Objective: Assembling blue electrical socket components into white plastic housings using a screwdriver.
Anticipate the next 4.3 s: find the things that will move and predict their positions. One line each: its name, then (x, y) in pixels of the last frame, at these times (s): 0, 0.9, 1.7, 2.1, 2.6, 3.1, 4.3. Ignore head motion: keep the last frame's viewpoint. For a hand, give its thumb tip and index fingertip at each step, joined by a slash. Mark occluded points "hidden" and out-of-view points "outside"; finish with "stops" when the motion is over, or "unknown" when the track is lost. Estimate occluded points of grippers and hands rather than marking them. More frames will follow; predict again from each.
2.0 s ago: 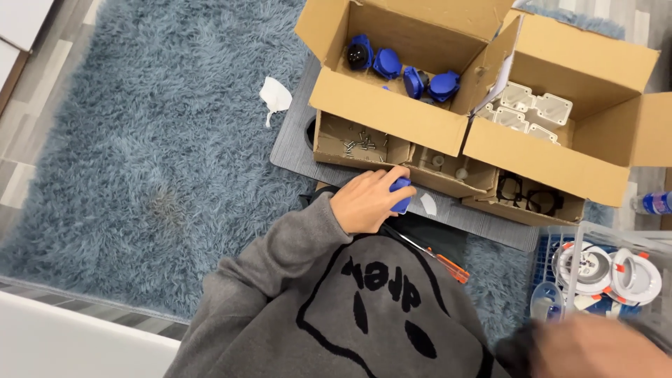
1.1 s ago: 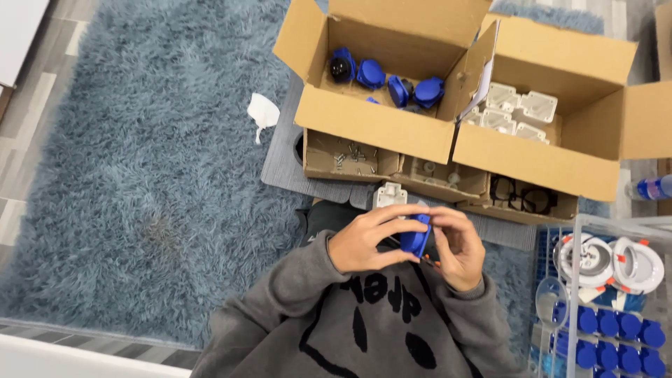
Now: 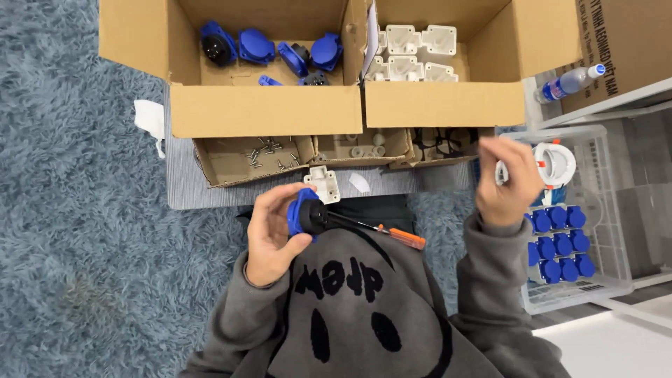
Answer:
blue socket with flip lid and black core: (308, 215) (294, 212) (301, 213) (306, 214) (298, 214) (291, 212) (292, 212)
orange-handled screwdriver: (382, 230) (384, 233) (403, 228) (401, 226) (395, 228) (385, 227) (382, 230)
left hand: (310, 235)/(295, 191) (267, 213)/(295, 187) (287, 204)/(305, 194) (298, 202)/(310, 199) (291, 200)/(303, 200) (284, 198)/(299, 197) (284, 191)/(303, 196)
right hand: (481, 144)/(484, 145) (399, 245)/(391, 231) (423, 240)/(425, 220) (416, 236)/(420, 223) (409, 233)/(413, 221) (400, 235)/(396, 217) (400, 229)/(391, 226)

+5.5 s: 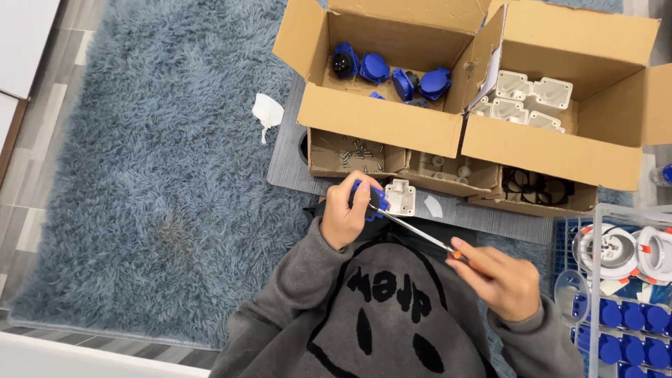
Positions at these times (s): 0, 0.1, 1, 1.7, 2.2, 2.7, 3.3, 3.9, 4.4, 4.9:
left hand: (367, 186)/(377, 191) (367, 189)/(376, 190) (365, 181)/(376, 186) (376, 193)/(390, 193) (369, 185)/(379, 182) (371, 180)/(381, 183) (368, 180)/(376, 178) (371, 179)/(377, 179) (370, 189)/(377, 182) (372, 194)/(377, 187)
right hand: (455, 260)/(458, 239) (451, 268)/(453, 241) (456, 254)/(458, 239) (452, 270)/(453, 242) (458, 265)/(464, 238) (458, 256)/(460, 238) (458, 257)/(463, 235) (458, 255)/(463, 234) (447, 268)/(444, 244) (447, 265)/(438, 245)

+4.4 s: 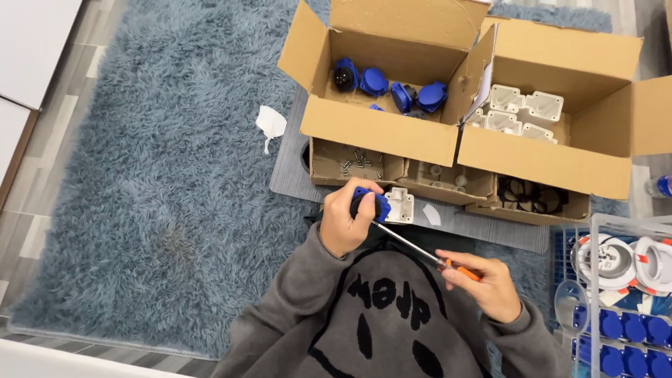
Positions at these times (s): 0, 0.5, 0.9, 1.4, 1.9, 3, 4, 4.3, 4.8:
blue socket with flip lid and black core: (371, 206) (368, 209) (369, 205) (365, 210) (370, 206) (409, 248) (413, 254) stops
orange-handled screwdriver: (435, 258) (432, 259) (436, 255) (419, 263) (418, 248) hidden hidden hidden hidden
left hand: (370, 199)/(376, 192) (372, 203)/(377, 197) (371, 196)/(376, 193) (370, 207)/(373, 195) (391, 225)/(384, 186) (404, 226)/(425, 228) (404, 235)/(420, 255) (400, 235)/(415, 249) (399, 244)/(415, 235)
right hand: (445, 278)/(442, 254) (445, 276)/(437, 256) (442, 268)/(450, 247) (439, 274)/(422, 264) (425, 261)/(419, 245) (394, 261)/(420, 227) (462, 232)/(437, 233) (441, 275)/(429, 235) (402, 278)/(429, 236)

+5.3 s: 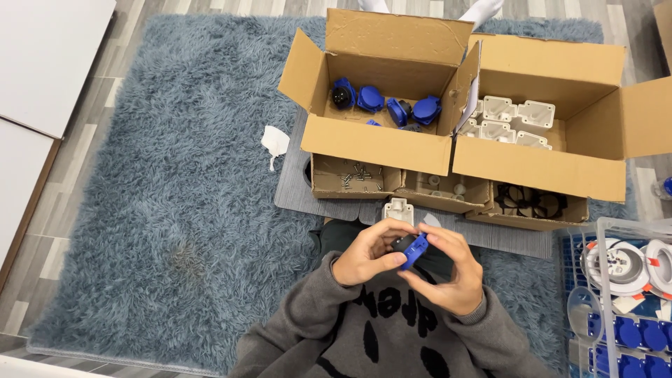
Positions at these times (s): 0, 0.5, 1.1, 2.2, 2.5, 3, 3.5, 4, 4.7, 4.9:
left hand: (402, 260)/(412, 230) (410, 273)/(412, 235) (406, 265)/(408, 225) (407, 268)/(409, 236) (408, 272)/(406, 220) (407, 266)/(412, 235) (404, 269)/(418, 235) (414, 266)/(418, 227) (398, 258)/(415, 243) (397, 258)/(417, 245)
right hand: (403, 273)/(431, 235) (426, 263)/(435, 227) (425, 259)/(433, 236) (425, 258)/(428, 234) (426, 258)/(431, 237) (410, 266)/(424, 229) (415, 268)/(432, 228) (411, 266)/(429, 237) (437, 256)/(425, 230) (434, 259)/(430, 234)

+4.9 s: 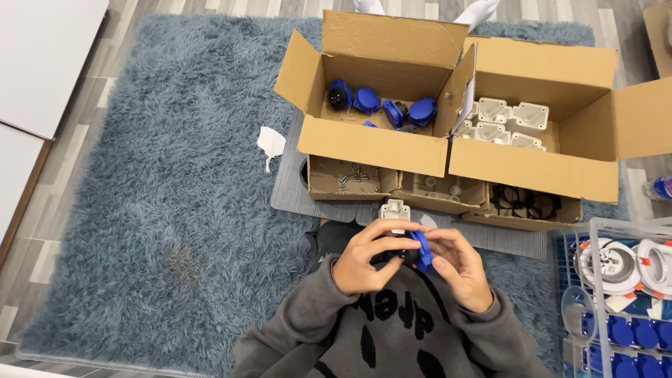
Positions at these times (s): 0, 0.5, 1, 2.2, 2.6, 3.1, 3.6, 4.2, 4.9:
blue socket with flip lid and black core: (416, 250) (446, 230) (473, 161) (399, 113) stops
left hand: (396, 259)/(417, 246) (401, 239)/(402, 222) (407, 235)/(396, 204) (396, 240)/(389, 196) (405, 243)/(390, 212) (408, 241)/(392, 205) stops
right hand: (433, 261)/(429, 235) (445, 246)/(459, 207) (457, 176)/(488, 133) (437, 237)/(439, 225) (430, 239)/(429, 232) (428, 230)/(423, 224) (415, 232)/(410, 228) stops

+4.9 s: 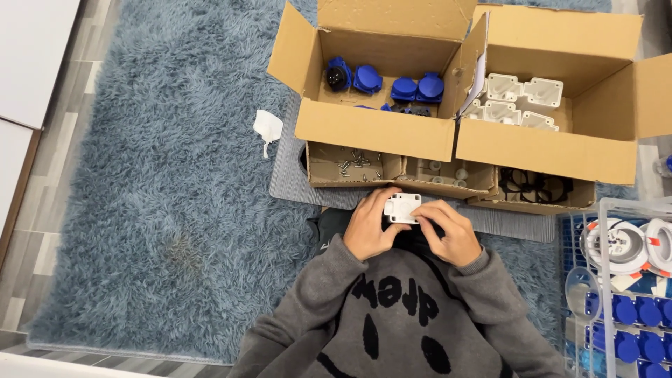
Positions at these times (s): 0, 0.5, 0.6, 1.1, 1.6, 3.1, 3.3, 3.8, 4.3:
right hand: (421, 215)/(414, 213) (418, 214)/(412, 212) (418, 213)/(411, 212) (420, 215)/(413, 214) (418, 213)/(411, 211) (417, 213)/(410, 211) (418, 213)/(412, 210) (414, 197)/(405, 191) (411, 193)/(403, 186)

